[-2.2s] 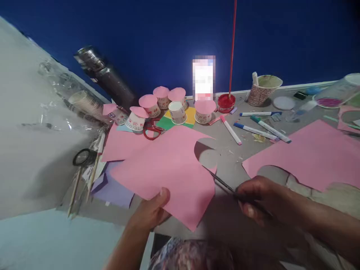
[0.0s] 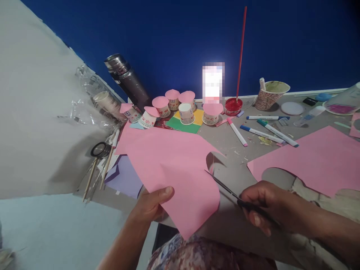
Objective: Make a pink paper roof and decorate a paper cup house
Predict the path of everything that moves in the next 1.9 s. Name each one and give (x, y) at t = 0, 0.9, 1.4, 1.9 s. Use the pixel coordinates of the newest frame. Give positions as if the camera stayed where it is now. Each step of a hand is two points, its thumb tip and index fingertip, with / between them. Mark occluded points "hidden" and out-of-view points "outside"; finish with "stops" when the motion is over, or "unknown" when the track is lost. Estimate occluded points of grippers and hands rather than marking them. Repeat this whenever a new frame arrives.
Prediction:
black-handled scissors: (237, 199) (239, 203) (239, 206) (239, 207)
left hand: (174, 187)/(179, 168) (170, 192)/(172, 185) (170, 194)/(173, 172) (171, 197)/(178, 175)
right hand: (248, 215)/(252, 227) (245, 222)/(252, 230) (246, 221)/(255, 234) (256, 225)/(255, 237)

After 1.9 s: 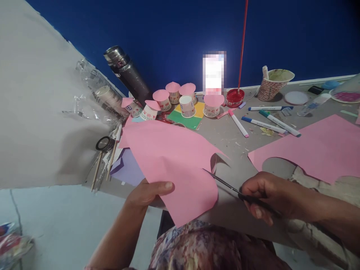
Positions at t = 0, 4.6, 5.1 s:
black-handled scissors: (239, 194) (258, 175) (256, 177)
pink paper sheet: (173, 165) (212, 148) (211, 151)
left hand: (173, 184)/(179, 165) (198, 153)/(201, 151) (198, 155)/(202, 152)
right hand: (255, 210)/(253, 221) (266, 191)/(272, 197) (273, 190)/(282, 194)

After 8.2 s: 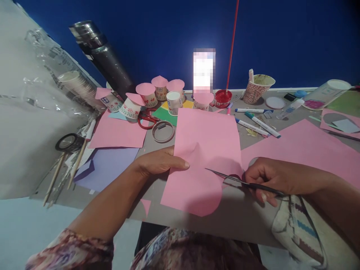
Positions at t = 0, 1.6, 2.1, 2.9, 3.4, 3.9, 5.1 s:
black-handled scissors: (243, 183) (242, 190) (242, 194) (236, 171) (231, 172) stops
pink paper sheet: hidden (208, 162) (208, 165) (208, 132) (196, 131) stops
right hand: (252, 200)/(261, 203) (258, 202)/(261, 211) (255, 205)/(256, 215) (235, 186)/(250, 193) (226, 189)/(240, 196) (226, 186)/(233, 193) (225, 191)/(234, 194)

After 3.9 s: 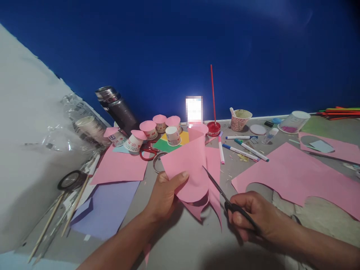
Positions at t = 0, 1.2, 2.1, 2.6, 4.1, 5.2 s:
left hand: (192, 173)/(192, 171) (191, 173)/(189, 182) (192, 173)/(194, 174) (191, 174)/(191, 173) (194, 180)/(192, 177) (194, 183)/(194, 182)
right hand: (224, 219)/(236, 227) (226, 224)/(236, 227) (224, 220)/(235, 228) (224, 218)/(239, 227) (226, 225)/(239, 230) (227, 228)/(241, 232)

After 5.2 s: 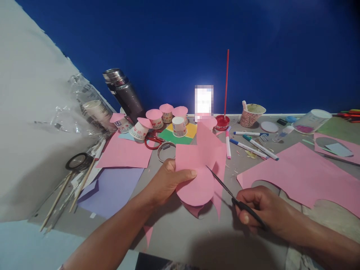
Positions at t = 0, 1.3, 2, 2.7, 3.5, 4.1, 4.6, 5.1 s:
black-handled scissors: (234, 199) (235, 202) (238, 204) (238, 206) (239, 209) (239, 212) (239, 214) (239, 207)
pink paper sheet: (205, 159) (205, 160) (206, 163) (206, 163) (208, 163) (208, 165) (209, 167) (213, 161)
left hand: (201, 173)/(200, 173) (200, 181)/(198, 179) (199, 186)/(198, 180) (200, 192)/(197, 189) (199, 196)/(195, 195) (199, 202)/(186, 199) (200, 207)/(178, 202) (201, 196)/(189, 198)
right hand: (231, 221)/(244, 225) (232, 225)/(250, 227) (237, 228)/(254, 228) (241, 229)/(255, 231) (237, 230)/(252, 233) (240, 232)/(254, 238) (254, 232)/(257, 241) (240, 229)/(254, 231)

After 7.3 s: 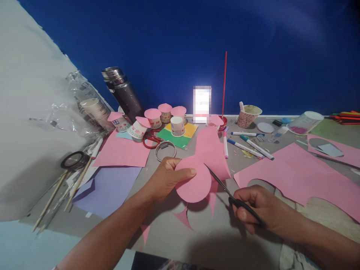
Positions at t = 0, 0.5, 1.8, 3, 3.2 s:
pink paper sheet: (211, 152) (212, 153) (210, 160) (213, 159) (213, 159)
pink paper circle: (193, 180) (194, 183) (192, 193) (193, 176) (193, 176)
left hand: (198, 172)/(194, 179) (198, 175)/(194, 184) (199, 187)/(188, 194) (197, 164)/(195, 172) (198, 164)/(195, 172)
right hand: (230, 211)/(242, 221) (230, 212)/(243, 222) (231, 220)/(246, 226) (227, 210)/(240, 217) (228, 207)/(239, 217)

